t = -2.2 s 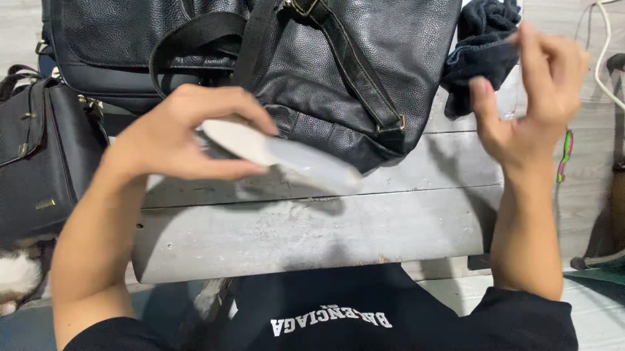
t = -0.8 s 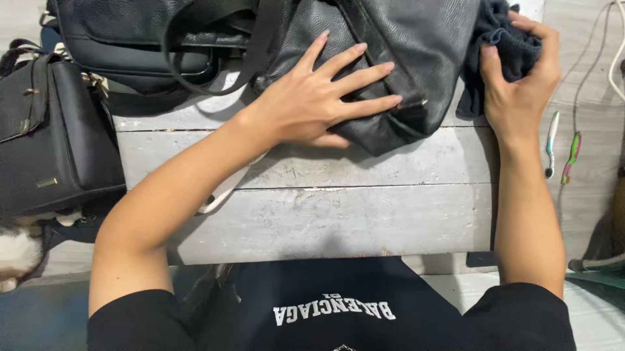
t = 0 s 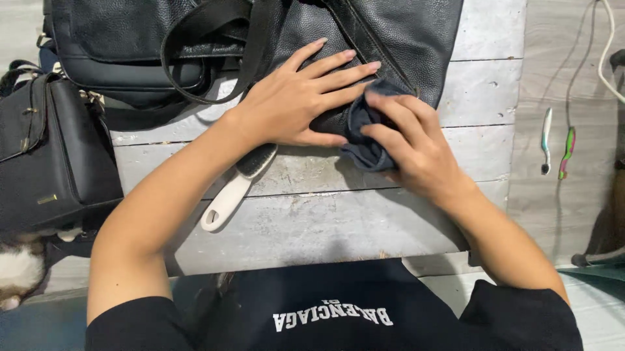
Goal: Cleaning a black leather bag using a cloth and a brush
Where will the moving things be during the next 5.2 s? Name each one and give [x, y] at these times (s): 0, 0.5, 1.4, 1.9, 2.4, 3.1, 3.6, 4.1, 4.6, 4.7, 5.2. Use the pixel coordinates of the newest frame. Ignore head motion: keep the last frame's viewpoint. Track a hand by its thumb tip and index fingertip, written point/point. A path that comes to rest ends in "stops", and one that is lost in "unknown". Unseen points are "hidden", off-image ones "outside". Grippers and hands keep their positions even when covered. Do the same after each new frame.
dark blue cloth: [374, 129] [373, 138] [402, 145] [403, 146] [377, 145] [374, 145] [372, 144] [394, 135] [383, 117] [355, 110] [329, 111]
black pebbled leather backpack: [352, 54] [350, 53] [349, 56] [349, 58] [349, 57] [348, 55] [347, 52] [344, 47] [345, 48] [343, 49] [340, 43]
left hand: [349, 144]/[374, 83] [348, 150]/[378, 82] [349, 153]/[379, 81] [349, 153]/[379, 81] [344, 149]/[378, 80] [344, 150]/[376, 77] [322, 141]/[354, 73] [322, 117]/[306, 116] [311, 130]/[322, 67] [310, 129]/[321, 63] [290, 117]/[303, 67]
right hand: [375, 160]/[375, 132] [388, 161]/[376, 146] [412, 160]/[406, 156] [414, 161]/[409, 155] [393, 175]/[383, 157] [383, 156]/[373, 152] [396, 152]/[370, 149] [413, 155]/[396, 143] [396, 133]/[381, 122] [360, 124]/[353, 116] [336, 127]/[325, 112]

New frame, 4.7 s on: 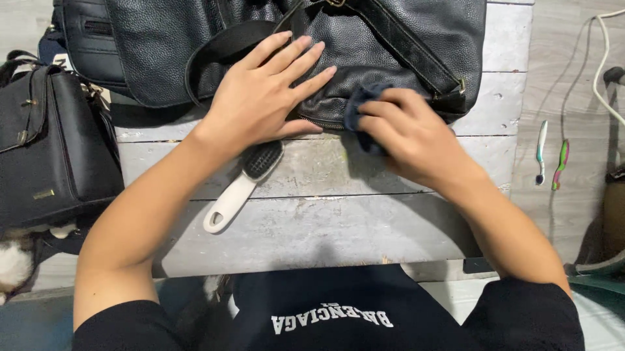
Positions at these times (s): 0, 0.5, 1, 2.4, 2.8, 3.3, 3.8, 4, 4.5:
white cleaning brush: [243, 185] [243, 185] [243, 185] [243, 185] [243, 185] [243, 185] [243, 185] [243, 185] [302, 161]
dark blue cloth: [367, 115] [340, 114] [308, 112] [365, 123] [286, 124] [377, 127] [447, 161] [504, 140] [519, 35]
black pebbled leather backpack: [356, 54] [353, 48] [346, 48] [347, 45] [350, 49] [351, 48] [351, 43] [346, 39] [346, 39]
left hand: [319, 131]/[334, 67] [299, 119]/[315, 70] [281, 93]/[307, 62] [270, 108]/[305, 48] [262, 92]/[303, 47] [271, 104]/[304, 46] [274, 95]/[308, 50] [282, 88]/[310, 73] [260, 147]/[263, 147]
right hand: [371, 129]/[364, 120] [347, 131]/[336, 115] [309, 133]/[304, 123] [370, 145]/[359, 144] [276, 130]/[276, 128] [386, 149]/[367, 142] [435, 172]/[454, 165] [556, 113]/[550, 103] [523, 0]/outside

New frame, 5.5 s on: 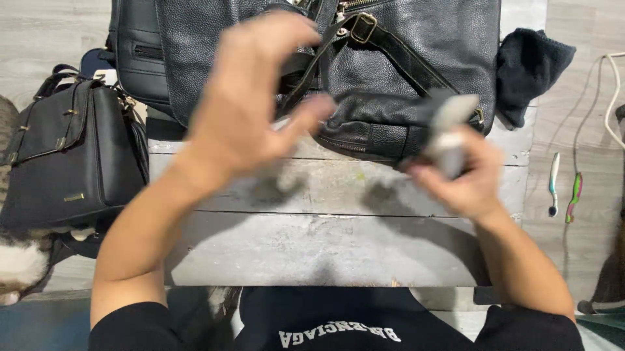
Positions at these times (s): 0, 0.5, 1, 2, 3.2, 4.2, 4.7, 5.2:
white cleaning brush: [449, 137] [509, 68] [497, 67] [502, 65] [606, 37] [462, 157] [383, 231] [477, 21]
dark blue cloth: [527, 70] [527, 70] [527, 70] [527, 70] [526, 84] [454, 217] [406, 287] [476, 104]
black pebbled leather backpack: [371, 70] [372, 68] [373, 67] [378, 78] [372, 71] hidden hidden [356, 119]
right hand: [417, 170]/[434, 147] [478, 83]/[500, 111] [477, 89]/[485, 99] [475, 82]/[498, 110] [524, 56]/[559, 56] [436, 183]/[457, 196] [362, 257]/[359, 259] [452, 59]/[451, 38]

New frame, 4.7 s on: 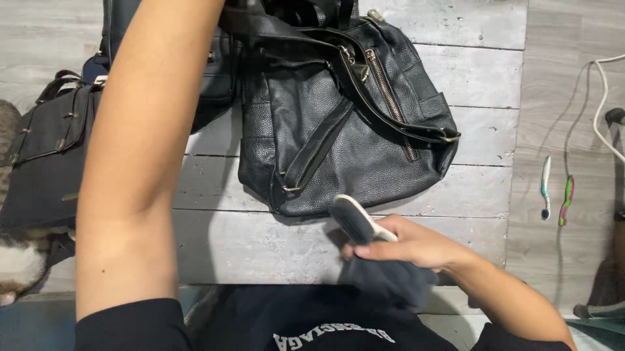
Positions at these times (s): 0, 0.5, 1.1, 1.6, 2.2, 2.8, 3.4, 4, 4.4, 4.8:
white cleaning brush: [369, 226] [451, 25] [405, 19] [477, 39] [469, 52] [432, 101] [420, 126] [445, 61] [457, 91] [472, 84]
dark blue cloth: [389, 279] [454, 103] [434, 92] [469, 119] [454, 131] [426, 171] [425, 186] [375, 147] [273, 154] [201, 160]
black pebbled leather backpack: hidden [341, 117] [341, 120] [360, 112] [348, 108] [335, 91] [347, 89] [336, 85] stops
right hand: [348, 251]/[345, 254] [430, 61]/[430, 41] [403, 52]/[413, 53] [455, 70]/[466, 75] [444, 75]/[453, 88] [418, 124]/[421, 128] [418, 150]/[419, 156] [408, 90]/[397, 88] [436, 95]/[425, 99] [453, 88]/[441, 93]

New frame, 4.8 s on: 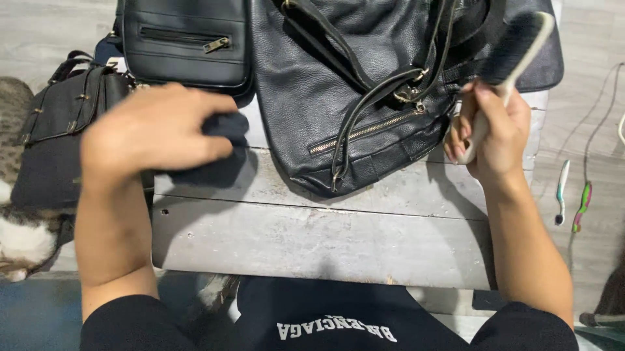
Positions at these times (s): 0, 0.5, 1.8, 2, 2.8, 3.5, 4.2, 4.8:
white cleaning brush: [502, 83] [483, 75] [362, 197] [366, 191] [412, 162] [406, 164] [460, 131] [465, 121]
dark blue cloth: [213, 151] [221, 135] stops
black pebbled leather backpack: [359, 83] [359, 83] [375, 88] [372, 89] [373, 90] [374, 90] [377, 88] [376, 85]
left hand: [225, 144]/[232, 117] [335, 188]/[335, 142] [352, 136]/[350, 128] stops
right hand: [480, 86]/[466, 91] [443, 99]/[483, 111] [373, 207]/[364, 184] [373, 202]/[359, 183] [421, 170]/[410, 151] [416, 177]/[402, 161] [460, 146]/[455, 130] [470, 134]/[469, 116]

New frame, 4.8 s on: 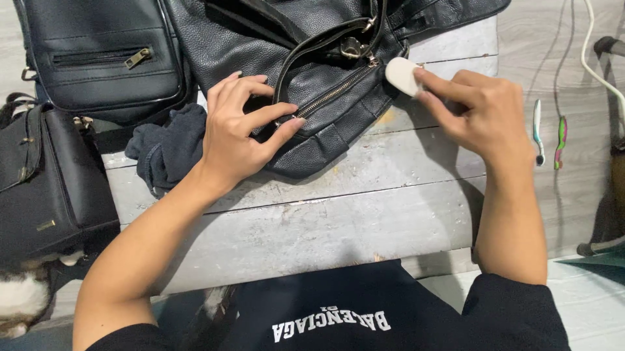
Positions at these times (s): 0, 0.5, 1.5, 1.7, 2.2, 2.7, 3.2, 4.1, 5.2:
white cleaning brush: [412, 82] [408, 93] [404, 105] [408, 86] [406, 95] [407, 96] [401, 101] [391, 108] [414, 87]
right hand: [420, 94]/[416, 76] [419, 103]/[412, 82] [417, 116]/[408, 97] [418, 106]/[409, 84] [416, 109]/[407, 89] [418, 110]/[408, 91] [412, 115]/[402, 95] [404, 121]/[393, 99] [422, 103]/[418, 84]

